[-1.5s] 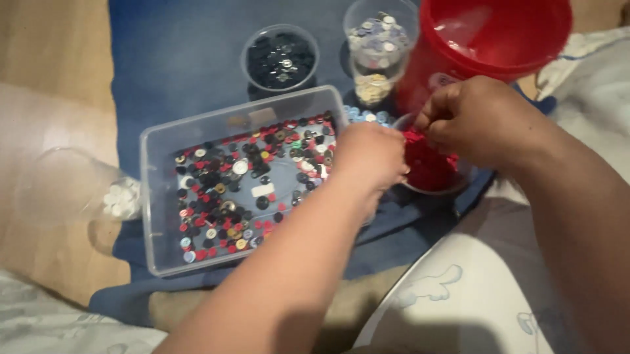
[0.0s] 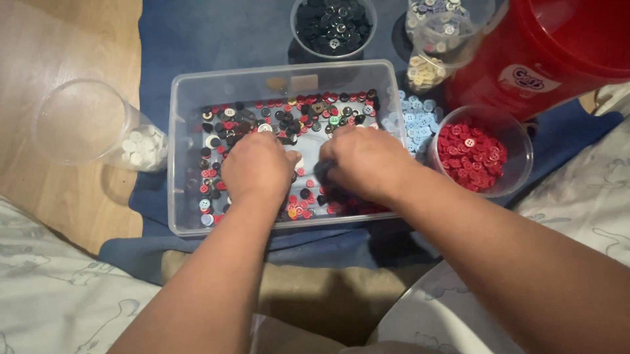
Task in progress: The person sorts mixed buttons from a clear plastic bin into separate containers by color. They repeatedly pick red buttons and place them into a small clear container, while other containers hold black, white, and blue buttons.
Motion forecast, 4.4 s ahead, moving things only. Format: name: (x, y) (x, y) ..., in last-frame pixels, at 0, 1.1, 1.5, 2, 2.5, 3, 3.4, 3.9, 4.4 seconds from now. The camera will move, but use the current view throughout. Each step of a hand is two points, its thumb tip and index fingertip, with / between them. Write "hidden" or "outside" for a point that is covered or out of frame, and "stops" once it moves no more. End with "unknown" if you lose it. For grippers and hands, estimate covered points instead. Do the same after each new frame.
small black button: hidden hidden (318, 151) (325, 120) hidden hidden hidden hidden hidden
left hand: (287, 158)/(279, 158) (304, 183)/(308, 178) (312, 164)/(315, 149) (263, 147)/(267, 139) (261, 157)/(229, 130) (266, 146)/(253, 117) (268, 130)/(277, 114) (262, 142)/(261, 149) (284, 178)/(281, 170)
right hand: (335, 172)/(333, 170) (333, 178)/(333, 183) (317, 160)/(321, 151) (328, 131)/(327, 128) (337, 33)/(342, 41) (323, 81)/(310, 72) (310, 145)/(301, 145) (302, 173)/(286, 160) (300, 166)/(292, 149)

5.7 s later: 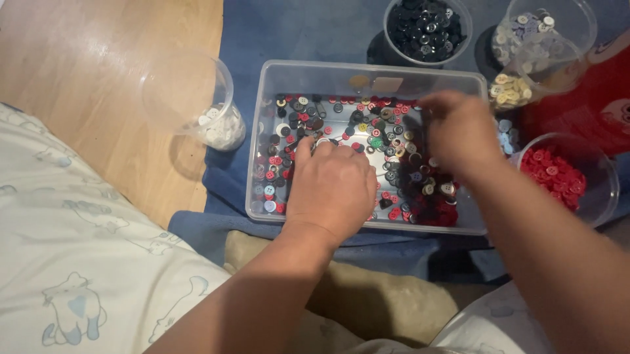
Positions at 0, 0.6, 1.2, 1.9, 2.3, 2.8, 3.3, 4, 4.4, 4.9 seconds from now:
right hand: (431, 126)/(414, 109) (395, 136)/(386, 141) (400, 130)/(392, 131) (376, 139)/(384, 108) (386, 142)/(396, 118) (416, 114)/(416, 120) (422, 108)/(423, 119) (418, 129)/(421, 132) (426, 119)/(426, 129) (454, 61)/(450, 36)

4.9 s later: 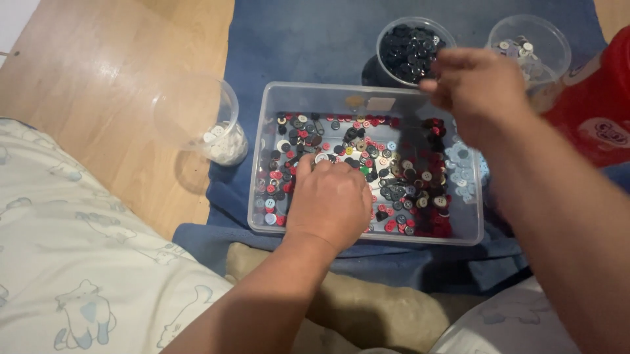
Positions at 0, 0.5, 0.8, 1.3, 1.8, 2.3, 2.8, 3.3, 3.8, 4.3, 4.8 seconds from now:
left hand: (363, 184)/(354, 196) (354, 200)/(355, 197) (348, 201)/(355, 202) (345, 194)/(355, 194) (333, 191)/(345, 190) (342, 176)/(352, 161) (341, 163)/(342, 166) (357, 166)/(350, 174) (375, 166)/(381, 169) (375, 171)/(380, 170) (381, 175)/(393, 180)
right hand: (442, 83)/(438, 60) (371, 207)/(368, 202) (418, 165)/(404, 156) (391, 208)/(384, 201) (370, 219)/(363, 213) (405, 156)/(393, 144) (362, 175)/(359, 168) (369, 167)/(371, 171) (388, 171)/(385, 165) (399, 171)/(386, 165) (392, 170)/(387, 168)

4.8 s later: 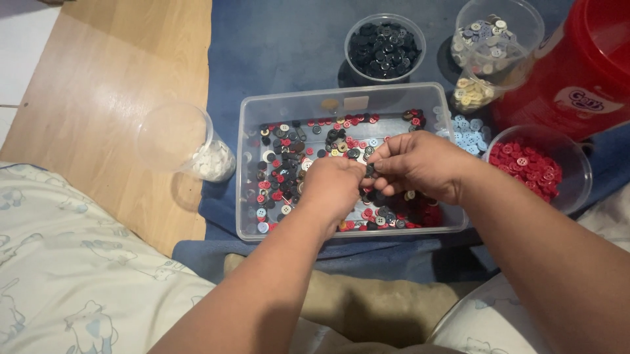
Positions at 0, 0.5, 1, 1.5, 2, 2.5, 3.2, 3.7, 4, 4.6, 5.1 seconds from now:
left hand: (361, 176)/(373, 179) (343, 182)/(351, 188) (309, 190)/(319, 185) (293, 200)/(297, 194) (292, 208)/(291, 208) (287, 189)/(289, 198) (296, 180)/(304, 177) (323, 173)/(333, 156) (322, 180)/(325, 158) (316, 206)/(303, 203) (355, 90)/(355, 104)
right hand: (372, 170)/(368, 168) (408, 74)/(410, 64) (377, 183)/(367, 162) (385, 205)/(374, 201) (361, 194)/(350, 191) (351, 187)/(347, 182) (346, 172)/(345, 173) (346, 171)/(335, 168) (345, 176)/(337, 178) (356, 164)/(351, 169) (392, 67)/(390, 74)

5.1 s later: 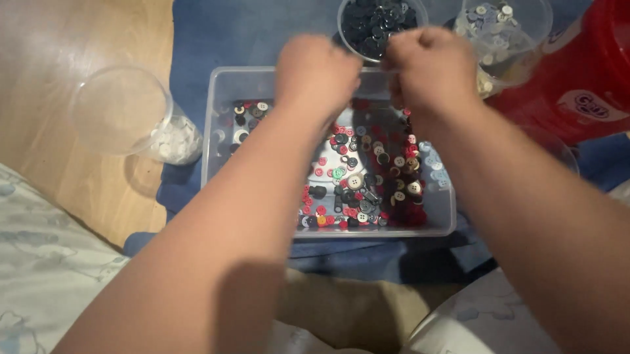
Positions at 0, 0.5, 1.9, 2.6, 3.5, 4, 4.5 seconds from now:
left hand: (347, 69)/(346, 86) (314, 70)/(317, 68) (281, 160)/(288, 137) (287, 156)/(289, 148) (290, 153)/(288, 156) (278, 154)/(290, 155) (289, 168)/(290, 166)
right hand: (392, 45)/(389, 53) (398, 40)/(390, 21) (420, 57)/(411, 49) (509, 151)/(500, 142) (354, 134)/(350, 129) (344, 133)/(334, 132) (362, 177)/(356, 173)

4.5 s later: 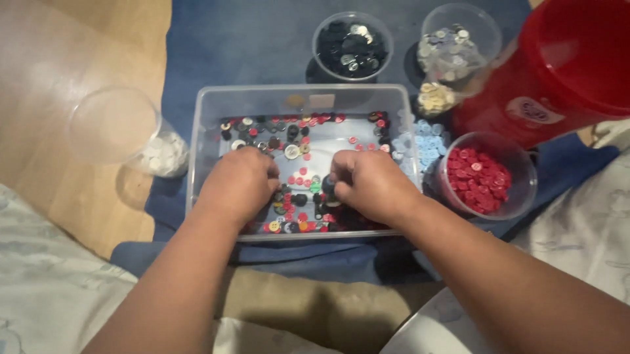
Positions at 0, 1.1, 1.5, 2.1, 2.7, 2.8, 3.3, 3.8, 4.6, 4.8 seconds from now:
left hand: (272, 179)/(274, 178) (283, 181)/(288, 187) (275, 178)/(283, 185) (336, 159)/(338, 164) (291, 175)/(296, 165) (288, 182)/(294, 173) (299, 185)/(297, 184) (277, 200)/(282, 202) (282, 212)/(284, 214) (290, 214)/(290, 211)
right hand: (339, 185)/(334, 181) (326, 146)/(326, 144) (310, 157)/(310, 153) (335, 140)/(326, 148) (475, 151)/(465, 145) (488, 160)/(475, 153) (465, 152)/(449, 142) (309, 220)/(303, 217) (310, 206)/(311, 202) (326, 181)/(327, 176)

